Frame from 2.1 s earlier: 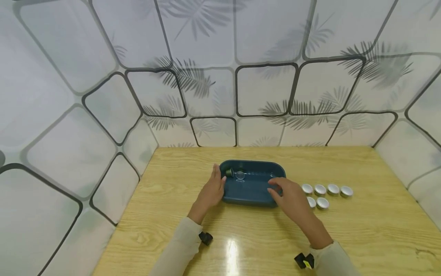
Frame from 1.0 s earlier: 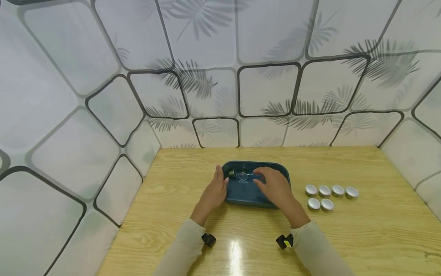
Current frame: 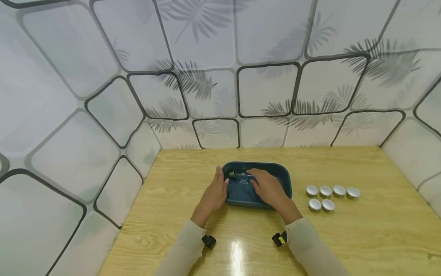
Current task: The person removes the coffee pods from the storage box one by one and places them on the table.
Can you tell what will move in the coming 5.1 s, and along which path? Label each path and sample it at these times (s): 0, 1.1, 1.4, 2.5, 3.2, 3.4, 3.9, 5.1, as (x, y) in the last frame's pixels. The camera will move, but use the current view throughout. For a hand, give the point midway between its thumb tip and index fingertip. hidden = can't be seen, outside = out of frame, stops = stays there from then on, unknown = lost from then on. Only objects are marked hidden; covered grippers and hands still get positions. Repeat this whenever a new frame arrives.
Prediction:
green coffee pod with silver lid: (243, 177) (241, 176) (242, 177) (249, 184) (256, 185) (257, 184) stops
right hand: (249, 177) (243, 179) (243, 179) (250, 187) (257, 184) (259, 184) (259, 180) (256, 182)

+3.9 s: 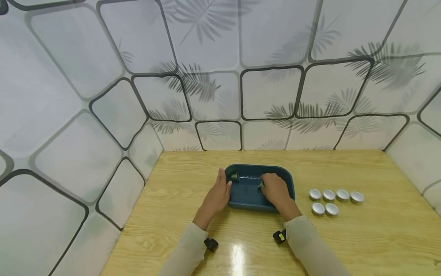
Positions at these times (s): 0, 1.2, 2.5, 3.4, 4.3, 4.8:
green coffee pod with silver lid: (261, 186) (259, 184) (273, 184) (290, 193) (306, 202) (317, 205)
right hand: (262, 183) (259, 185) (272, 185) (288, 193) (304, 202) (314, 206)

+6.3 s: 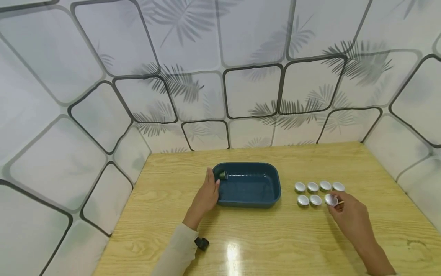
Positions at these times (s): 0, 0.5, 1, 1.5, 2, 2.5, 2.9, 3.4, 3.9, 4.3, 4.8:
right hand: (329, 201) (331, 201) (329, 200) (329, 199) (332, 199) (326, 196) (313, 193) (293, 189) (275, 187) (265, 186) (255, 183)

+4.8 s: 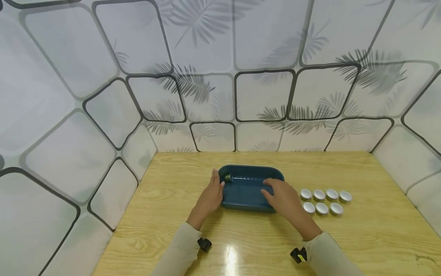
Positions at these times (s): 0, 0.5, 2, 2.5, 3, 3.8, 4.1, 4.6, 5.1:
green coffee pod with silver lid: (229, 179) (229, 179) (229, 179) (228, 180) (228, 181) (233, 184) stops
right hand: (261, 187) (252, 189) (227, 179) (226, 180) (226, 180) (233, 186) (233, 189) (234, 186) (236, 184)

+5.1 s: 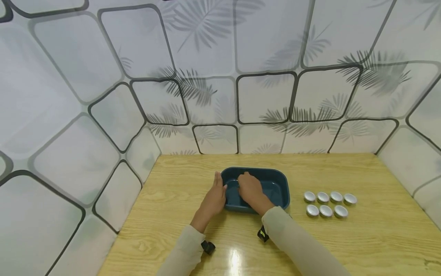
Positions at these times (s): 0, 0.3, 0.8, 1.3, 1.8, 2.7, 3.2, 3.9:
green coffee pod with silver lid: (238, 187) (239, 189) (241, 191) (241, 189) (243, 190) (250, 191) (258, 193) (271, 194)
right hand: (239, 187) (241, 187) (241, 188) (240, 186) (241, 189) (249, 191) (256, 194) (268, 194)

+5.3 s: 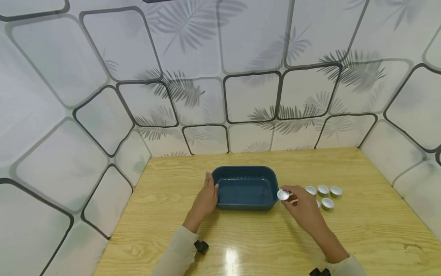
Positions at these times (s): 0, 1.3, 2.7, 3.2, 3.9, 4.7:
green coffee pod with silver lid: (283, 195) (309, 199) (343, 197) (347, 202) (343, 203) (341, 201)
right hand: (281, 195) (306, 200) (339, 197) (342, 202) stops

